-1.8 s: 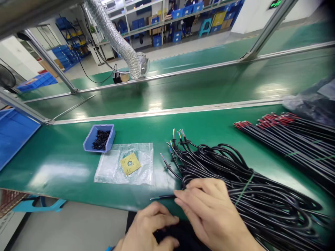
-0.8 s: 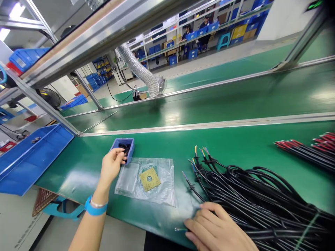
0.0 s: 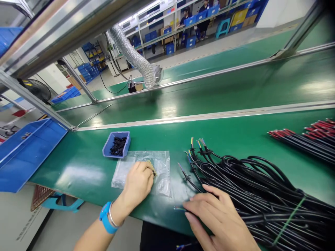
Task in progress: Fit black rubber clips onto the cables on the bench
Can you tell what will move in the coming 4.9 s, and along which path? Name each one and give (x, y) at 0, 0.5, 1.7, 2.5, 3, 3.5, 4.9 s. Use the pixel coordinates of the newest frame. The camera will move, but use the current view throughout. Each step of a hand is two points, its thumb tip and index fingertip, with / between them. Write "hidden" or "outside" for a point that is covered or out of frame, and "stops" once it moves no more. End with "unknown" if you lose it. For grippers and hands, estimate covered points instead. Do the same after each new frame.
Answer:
long black cable: (189, 209) (188, 206) (194, 214) (196, 214) (192, 214) (201, 217) hidden
black rubber clip: (154, 173) (171, 197) (188, 212) (194, 214) (194, 213) (189, 214) hidden
left hand: (152, 176)/(154, 182) (169, 196)/(167, 201) (195, 216)/(194, 210) (202, 219)/(198, 213) (195, 243)/(186, 203) outside unknown
right hand: (193, 210)/(185, 211) (191, 203)/(185, 203) (204, 212)/(196, 216) (206, 213)/(197, 217) (205, 219)/(195, 211) (266, 189)/(255, 145) unknown

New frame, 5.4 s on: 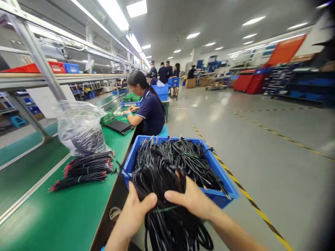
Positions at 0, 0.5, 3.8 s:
bundle of long black cables: (165, 202) (173, 152) (148, 134)
left hand: (153, 193)/(146, 175) (169, 125)/(169, 127) unknown

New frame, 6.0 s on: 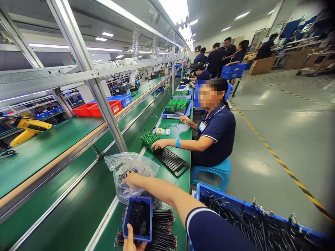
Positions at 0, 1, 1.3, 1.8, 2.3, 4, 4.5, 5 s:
small blue parts bin: (138, 219) (136, 209) (136, 220) (136, 226) (132, 230) (138, 245) (137, 243) (133, 243)
handful of black rubber clips: hidden (129, 179) (131, 220) hidden hidden hidden hidden hidden
left hand: (129, 221)/(131, 221) (123, 214)/(130, 210) (122, 219)/(131, 212) (123, 228)/(130, 220) (122, 235)/(126, 231) (121, 245)/(126, 236) (122, 248)/(126, 244) (119, 245)/(125, 237)

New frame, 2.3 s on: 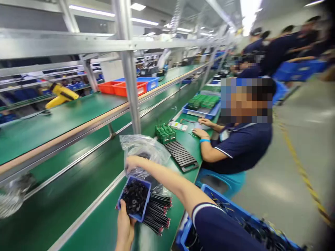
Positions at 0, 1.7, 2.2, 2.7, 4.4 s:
small blue parts bin: (135, 198) (143, 205) (142, 202) (140, 201) (131, 203)
left hand: (126, 199)/(129, 197) (125, 205)/(130, 201) (125, 208)/(129, 206) (123, 205)/(129, 201) unknown

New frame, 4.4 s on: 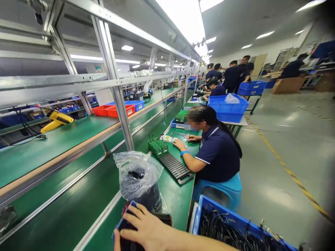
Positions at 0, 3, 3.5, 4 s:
green rubber band: hidden (144, 223) outside outside

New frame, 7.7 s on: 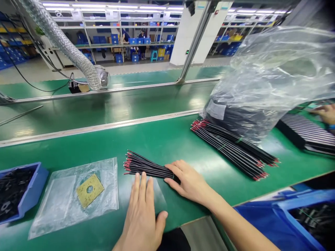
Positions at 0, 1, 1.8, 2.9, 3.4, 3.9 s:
bundle of red-tipped black cables: (160, 172) (168, 168) (159, 162) (156, 163) stops
green rubber band: (173, 175) (203, 153) (178, 132) hidden (172, 137) (172, 137)
red-tipped black cable: hidden hidden hidden (141, 179) (149, 178) (159, 179)
black rubber clip: hidden hidden hidden hidden (25, 176) (73, 187)
left hand: (158, 205)/(153, 177) (158, 171)/(161, 168) (161, 175)/(154, 156) (14, 206)/(16, 197) (24, 186)/(31, 183) (67, 183)/(73, 175)
right hand: (166, 177)/(163, 168) (205, 148)/(211, 152) (175, 133)/(176, 130) (125, 182)/(127, 183) (126, 178)/(126, 180) (129, 176)/(127, 179)

